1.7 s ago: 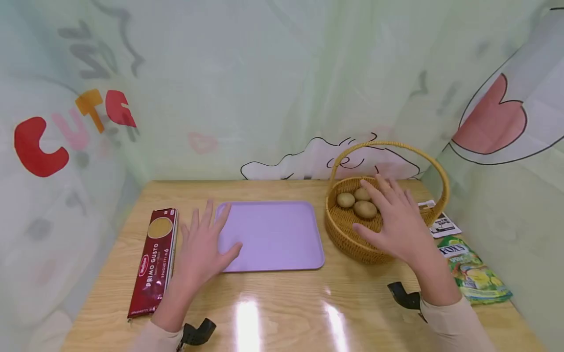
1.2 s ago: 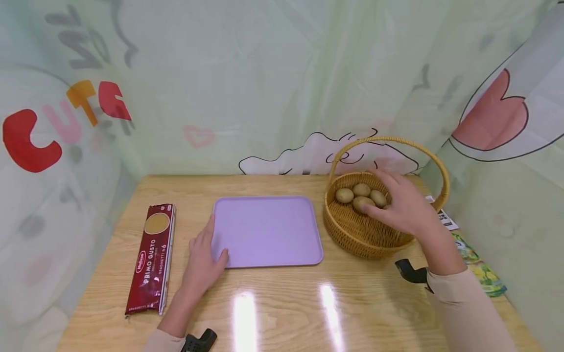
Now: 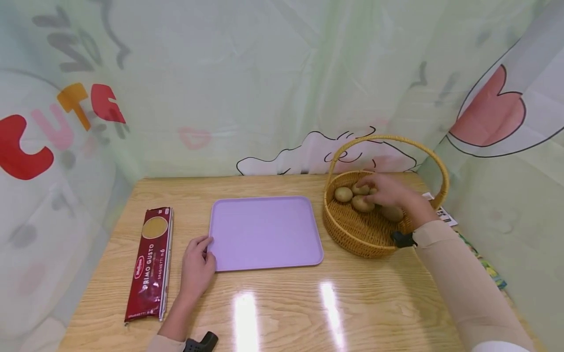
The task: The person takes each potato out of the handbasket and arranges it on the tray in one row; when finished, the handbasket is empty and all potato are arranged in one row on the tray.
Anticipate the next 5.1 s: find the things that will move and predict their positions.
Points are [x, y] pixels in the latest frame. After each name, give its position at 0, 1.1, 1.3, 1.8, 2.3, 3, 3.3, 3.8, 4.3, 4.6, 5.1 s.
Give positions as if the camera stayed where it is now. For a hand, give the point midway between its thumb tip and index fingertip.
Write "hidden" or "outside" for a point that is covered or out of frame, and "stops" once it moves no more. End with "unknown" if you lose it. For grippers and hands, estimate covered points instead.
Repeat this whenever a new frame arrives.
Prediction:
round brown potato: [362, 203] [357, 207] [357, 207] [357, 208] [359, 196] [345, 193] [336, 193] [317, 190] [295, 190] [282, 191] [259, 196]
right hand: [373, 193] [370, 204] [369, 205] [369, 205] [371, 193] [356, 189] [347, 188] [329, 186] [307, 186] [295, 186] [272, 191]

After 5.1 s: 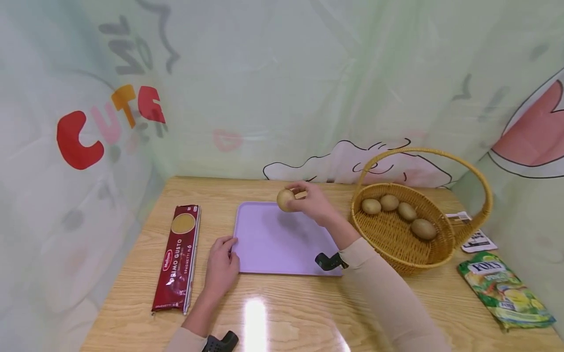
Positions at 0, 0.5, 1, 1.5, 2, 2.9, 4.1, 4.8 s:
round brown potato: [286, 200] [266, 205] [251, 209] stops
right hand: [299, 196] [278, 201] [263, 204] [261, 206] [273, 204] [330, 190] [386, 193] [379, 205]

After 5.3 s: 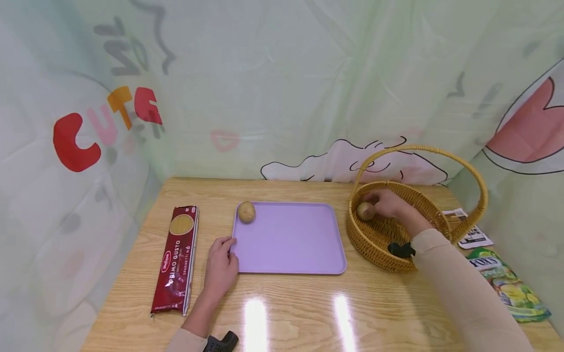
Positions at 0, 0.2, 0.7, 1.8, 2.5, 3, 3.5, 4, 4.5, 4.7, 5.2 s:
pale yellow potato: [366, 210] [366, 210] [368, 209] [360, 199] [329, 196] [310, 196] [288, 201] [272, 207] [264, 212] stops
right hand: [375, 207] [374, 208] [377, 206] [372, 195] [341, 194] [321, 193] [299, 197] [283, 202] [276, 207] [277, 207] [291, 204]

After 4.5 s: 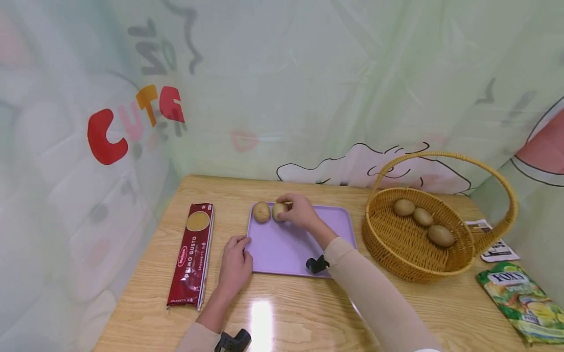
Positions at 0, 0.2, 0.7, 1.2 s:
right hand: [291, 208] [292, 209] [306, 206] [345, 193]

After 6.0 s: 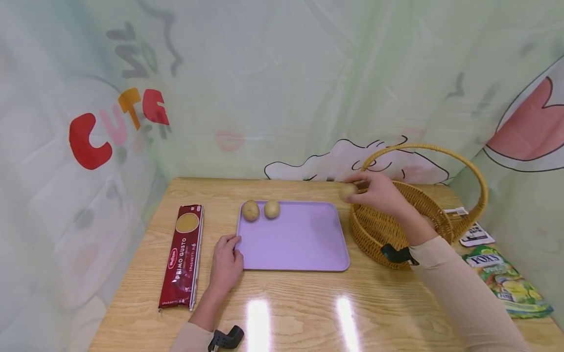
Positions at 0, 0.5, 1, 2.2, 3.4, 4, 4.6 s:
brown potato: [348, 193] [329, 196] [312, 201] [291, 209] stops
right hand: [357, 190] [338, 194] [321, 198] [300, 204] [336, 197] [365, 192] [395, 185]

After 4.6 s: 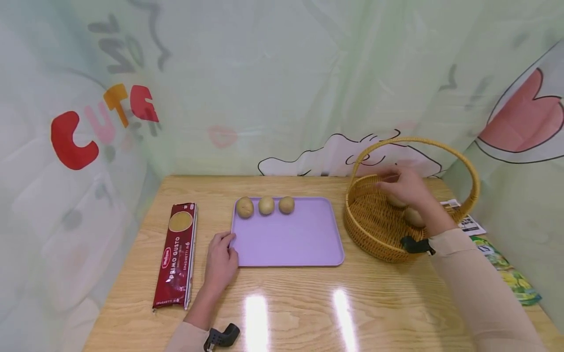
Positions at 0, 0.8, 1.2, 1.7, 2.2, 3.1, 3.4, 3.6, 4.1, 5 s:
small oval potato: [397, 200] [397, 199] [392, 200] [389, 201] [385, 196] [363, 191] [352, 191] [344, 193] [323, 200] [304, 204]
right hand: [389, 179] [402, 193] [403, 197] [398, 198] [394, 193] [373, 188] [361, 190] [354, 192] [334, 198] [316, 199]

